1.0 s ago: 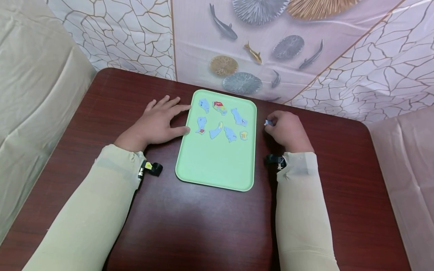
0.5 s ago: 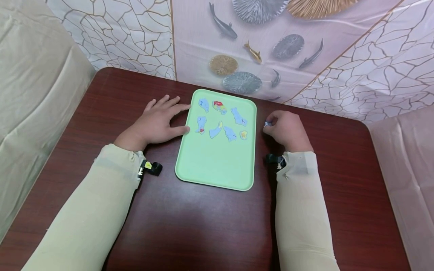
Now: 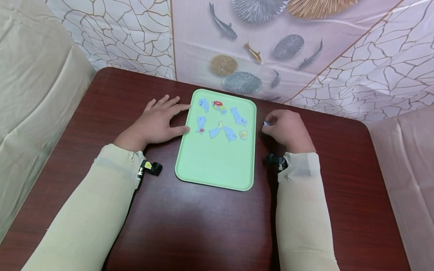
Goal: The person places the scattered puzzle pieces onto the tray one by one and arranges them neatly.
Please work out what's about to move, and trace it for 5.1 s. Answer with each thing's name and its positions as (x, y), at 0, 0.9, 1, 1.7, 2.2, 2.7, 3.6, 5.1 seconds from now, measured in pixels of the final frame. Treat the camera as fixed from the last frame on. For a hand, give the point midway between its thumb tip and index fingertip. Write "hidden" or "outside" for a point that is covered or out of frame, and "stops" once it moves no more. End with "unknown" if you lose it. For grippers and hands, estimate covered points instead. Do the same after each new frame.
small blue puzzle piece: (267, 123) (262, 118) (261, 118) (245, 121) (233, 124) (222, 128) (207, 137) (200, 144)
right hand: (270, 127) (265, 122) (264, 122) (248, 124) (235, 127) (225, 130) (209, 137) (206, 146)

